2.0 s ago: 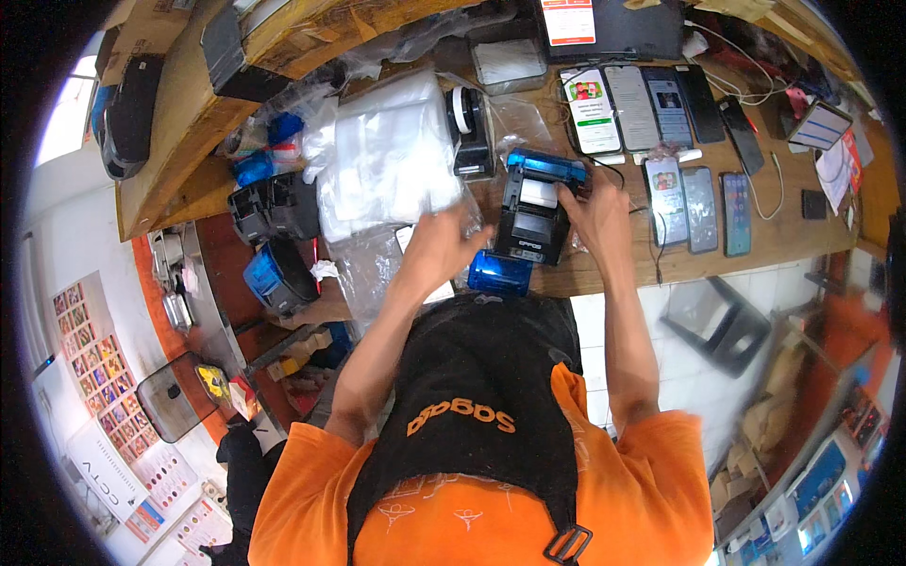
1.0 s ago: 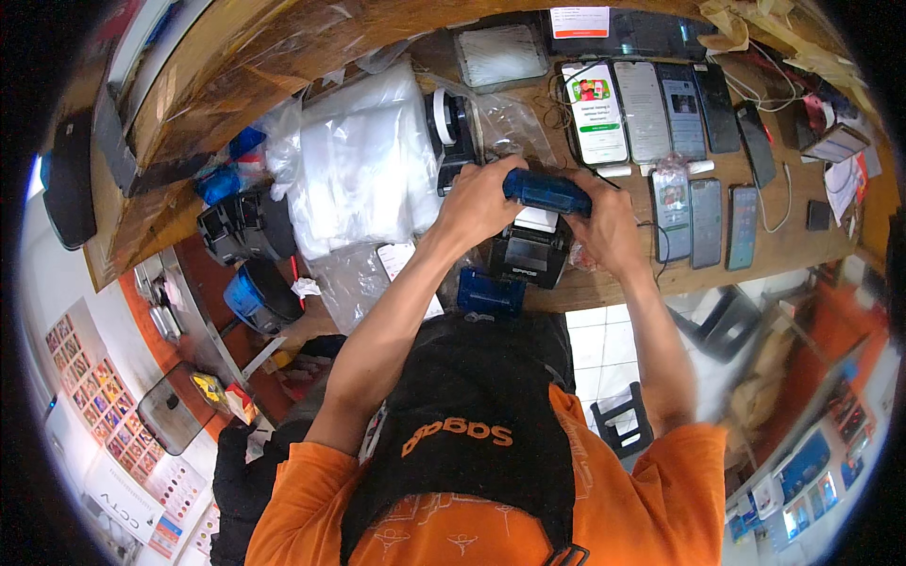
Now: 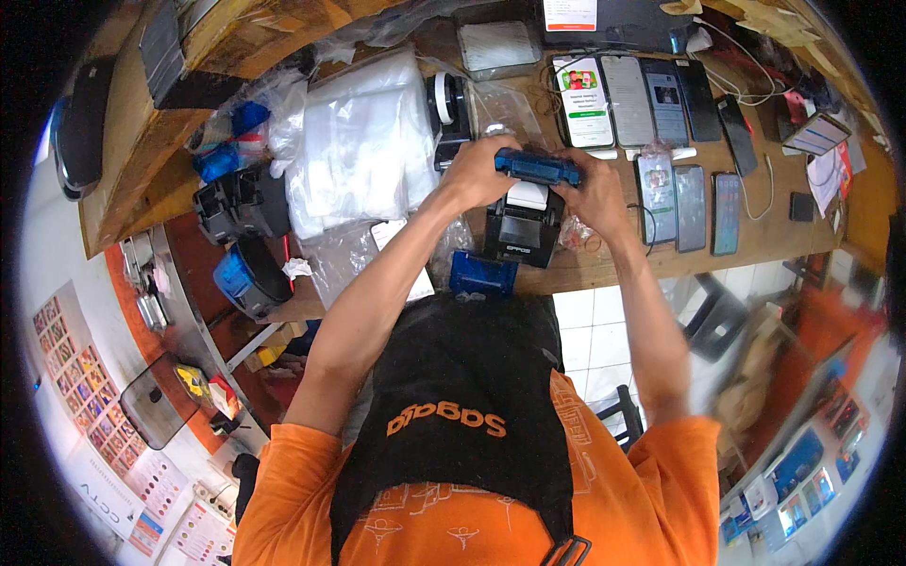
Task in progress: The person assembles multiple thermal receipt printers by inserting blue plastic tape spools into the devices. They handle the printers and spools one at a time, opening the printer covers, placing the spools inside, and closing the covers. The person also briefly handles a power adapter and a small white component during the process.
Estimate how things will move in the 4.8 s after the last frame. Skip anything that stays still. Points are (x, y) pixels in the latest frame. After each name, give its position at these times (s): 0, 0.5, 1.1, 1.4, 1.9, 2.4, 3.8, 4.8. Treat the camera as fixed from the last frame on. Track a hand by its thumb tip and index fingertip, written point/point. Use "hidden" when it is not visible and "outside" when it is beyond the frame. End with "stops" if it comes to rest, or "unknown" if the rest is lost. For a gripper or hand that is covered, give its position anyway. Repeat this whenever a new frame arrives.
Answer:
black thermal receipt printer: (525, 218) (538, 220) (548, 225) (551, 224) (548, 222) (548, 224) (544, 219) (529, 218)
light blue translucent printer cover: (537, 167) (551, 169) (570, 174) (576, 171) (567, 171) (567, 173) (556, 161) (519, 120)
left hand: (512, 180)/(514, 153) (522, 170)/(519, 131) (536, 177)/(533, 143) (538, 177)/(527, 148) (534, 176)/(522, 146) (537, 178)/(523, 145) (527, 172)/(510, 143) (456, 262)/(455, 236)
right hand: (556, 185)/(563, 158) (571, 189)/(582, 176) (581, 194)/(587, 166) (586, 190)/(591, 163) (581, 193)/(590, 166) (583, 190)/(597, 167) (583, 171)/(575, 148) (553, 243)/(567, 254)

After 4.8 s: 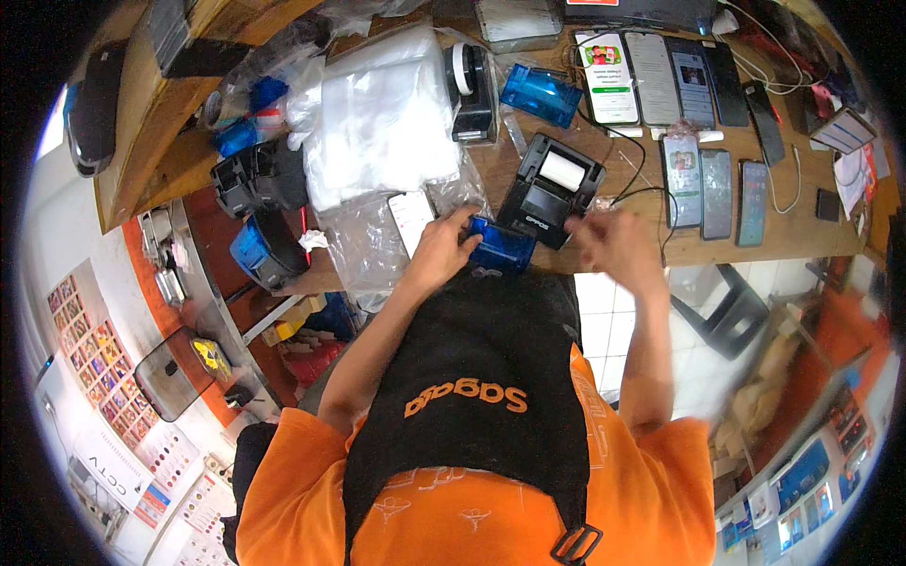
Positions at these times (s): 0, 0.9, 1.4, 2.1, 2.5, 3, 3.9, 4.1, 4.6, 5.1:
black thermal receipt printer: (551, 190) (551, 190) (551, 190) (551, 190) (550, 199) (532, 233) stops
dark blue translucent printer cover: (500, 248) (576, 148) (576, 136) (570, 142) (578, 146) (549, 189) (554, 193) (544, 185) (550, 177) (552, 188)
left hand: (475, 236)/(474, 209) (539, 135)/(543, 107) (544, 128)/(548, 103) (531, 140)/(551, 116) (546, 149)/(558, 120) (517, 183)/(535, 163) (521, 184)/(537, 165) (508, 181)/(532, 158) (524, 179)/(540, 157) (520, 189)/(542, 168)
right hand: (574, 219)/(588, 232) (607, 175)/(616, 145) (604, 168)/(608, 137) (591, 167)/(603, 142) (591, 171)/(609, 158) (570, 209)/(578, 183) (577, 215)/(576, 184) (577, 207)/(581, 171) (576, 200)/(582, 173) (572, 208)/(583, 183)

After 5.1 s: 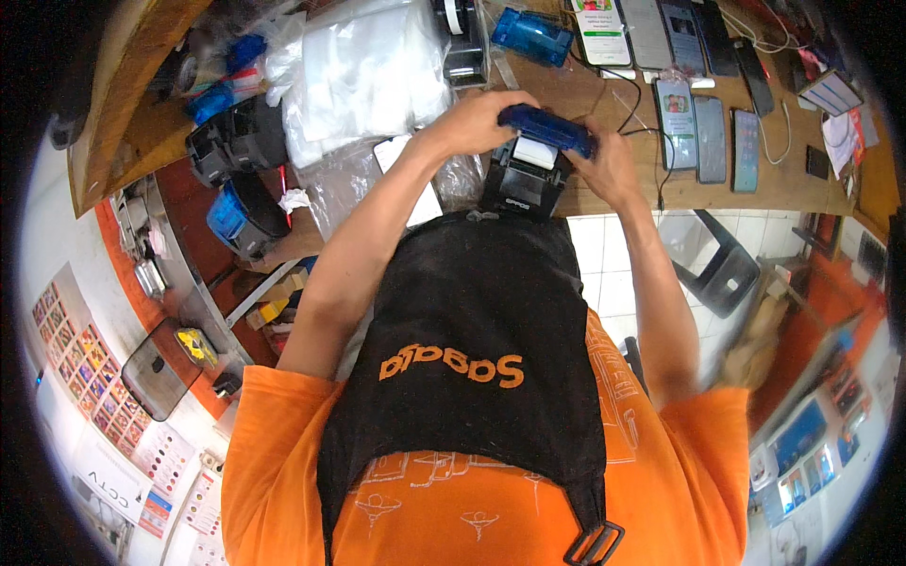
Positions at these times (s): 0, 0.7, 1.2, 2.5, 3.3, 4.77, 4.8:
dark blue translucent printer cover: (546, 129) (526, 129) (527, 123) (523, 127) (520, 146) (541, 114) (540, 114)
left hand: (514, 129)/(536, 109) (491, 132)/(520, 113) (474, 131)/(511, 102) (495, 133)/(515, 111) (498, 167)/(509, 115) (512, 119)/(508, 100) (511, 121)/(507, 103)
right hand: (568, 150)/(578, 126) (559, 149)/(565, 128) (555, 138)/(554, 114) (551, 142)/(532, 110) (552, 177)/(540, 127) (557, 136)/(568, 110) (556, 135)/(565, 111)

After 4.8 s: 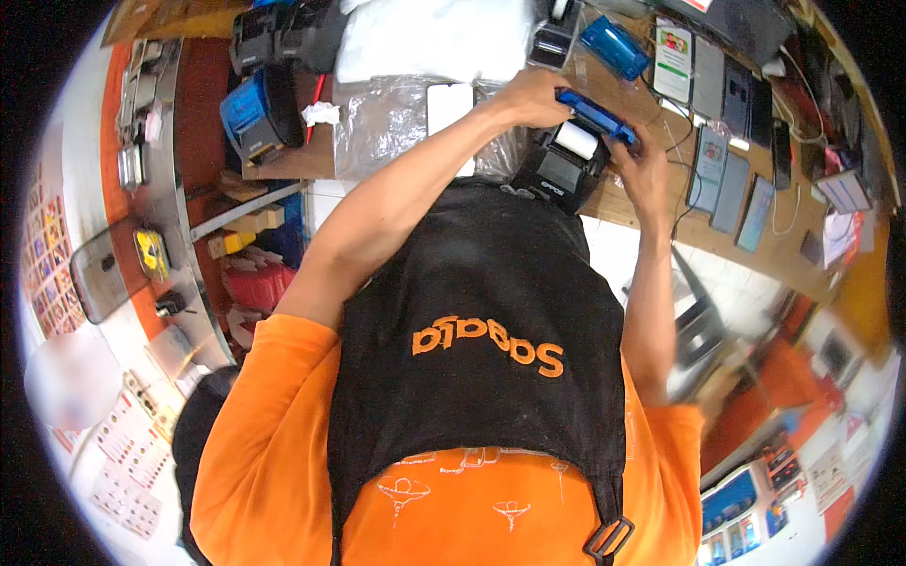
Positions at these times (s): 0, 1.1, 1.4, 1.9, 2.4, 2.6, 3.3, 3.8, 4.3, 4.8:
dark blue translucent printer cover: (596, 116) (572, 116) (594, 132) (578, 113) (580, 123) (579, 125) (571, 134) (567, 142) stops
left hand: (569, 111)/(568, 96) (594, 59)/(604, 40) (616, 69)/(604, 58) (537, 115)/(570, 91) (547, 120)/(562, 92) (543, 120)/(556, 99) (526, 134)/(560, 99) (546, 153)/(558, 113) (538, 155)/(558, 104) (534, 152)/(567, 110)
right hand: (605, 139)/(617, 122) (593, 136)/(598, 116) (597, 137)/(601, 112) (602, 138)/(607, 120) (600, 145)/(611, 114) (599, 150)/(610, 119) (587, 167)/(604, 121) (580, 181)/(604, 132) stops

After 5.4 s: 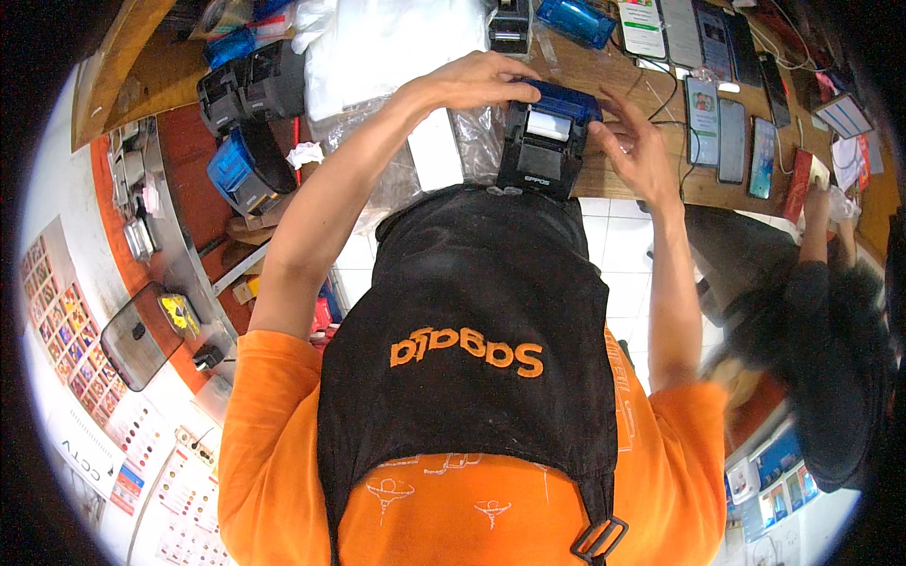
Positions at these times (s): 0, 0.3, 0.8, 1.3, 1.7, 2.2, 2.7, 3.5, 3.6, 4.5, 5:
black thermal receipt printer: (542, 147) (542, 147) (542, 147) (542, 147) (542, 147) (542, 147) (542, 147) (543, 152) (543, 153) (551, 132) (555, 123)
dark blue translucent printer cover: (561, 100) (564, 96) (559, 97) (560, 97) (562, 98) (559, 94) (560, 114) (555, 120) (555, 120) (553, 102) (553, 94)
left hand: (533, 99)/(535, 80) (534, 93)/(535, 70) (537, 105)/(554, 78) (540, 111)/(554, 82) (546, 106)/(554, 83) (548, 103)/(546, 81) (539, 130)/(547, 108) (519, 132)/(537, 99) (519, 134)/(535, 104) (523, 136)/(527, 71) (522, 133)/(508, 74)
right hand: (597, 125)/(604, 99) (589, 135)/(598, 130) (571, 116)/(567, 111) (567, 111)/(566, 109) (567, 111)/(571, 112) (561, 140)/(564, 126) (556, 159)/(556, 150) (561, 177)/(570, 140) (561, 178)/(569, 141) (576, 151)/(593, 122) (556, 161)/(589, 126)

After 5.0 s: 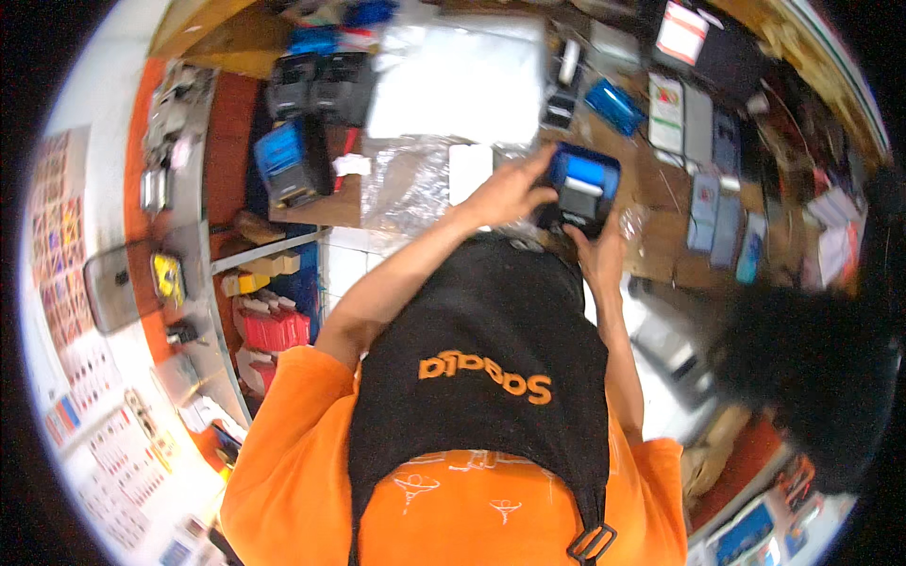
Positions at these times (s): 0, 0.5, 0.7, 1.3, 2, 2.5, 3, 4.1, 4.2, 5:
dark blue translucent printer cover: (368, 11) (368, 11) (368, 11) (368, 11) (368, 11) (368, 11) (366, 24) (396, 15) (398, 26) (227, 104)
left hand: (552, 197)/(553, 144) (354, 222)/(347, 199) (309, 227)/(302, 210) (258, 158)/(257, 147) (303, 90)/(307, 84) (305, 102)/(307, 95) (295, 99)/(297, 91) (227, 141)/(229, 125) (234, 128)/(239, 110) (221, 130)/(242, 65)
right hand: (572, 229)/(606, 204) (569, 219)/(623, 181) (558, 193)/(629, 164) (467, 142)/(503, 120) (370, 71)/(380, 64) (358, 38)/(370, 33) (358, 36)/(364, 30) (404, 31)/(414, 22) (410, 37)/(417, 29) (264, 130)/(266, 116)

